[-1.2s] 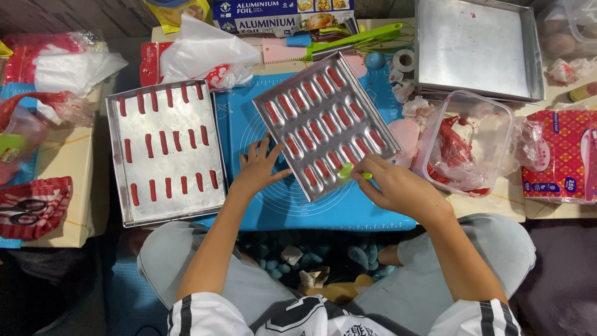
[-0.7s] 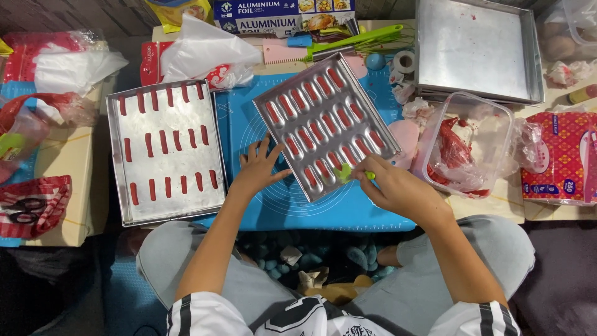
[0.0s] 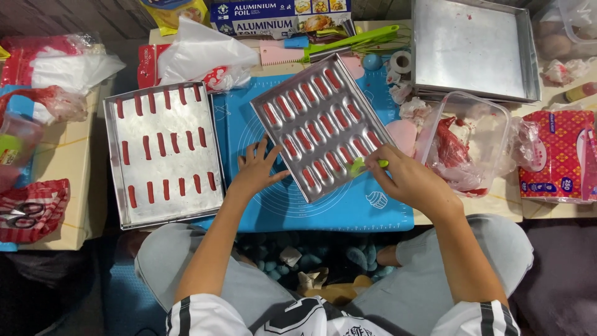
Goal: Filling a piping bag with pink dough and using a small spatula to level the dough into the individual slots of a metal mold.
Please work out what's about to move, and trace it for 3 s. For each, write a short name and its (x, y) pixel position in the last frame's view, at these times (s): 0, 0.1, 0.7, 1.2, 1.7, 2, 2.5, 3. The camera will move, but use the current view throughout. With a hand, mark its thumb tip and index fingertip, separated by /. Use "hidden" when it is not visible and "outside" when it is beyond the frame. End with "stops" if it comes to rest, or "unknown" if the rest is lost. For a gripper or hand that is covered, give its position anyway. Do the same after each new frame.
small green spatula: (368, 165) (368, 164) (371, 162) (365, 165) (382, 154) (383, 154) (401, 145) (400, 142)
right hand: (377, 166)/(376, 165) (376, 165)/(376, 164) (380, 160)/(378, 162) (372, 167)/(373, 164) (389, 153)/(390, 152) (390, 150)/(390, 150) (405, 144)/(406, 140) (409, 138)/(409, 136)

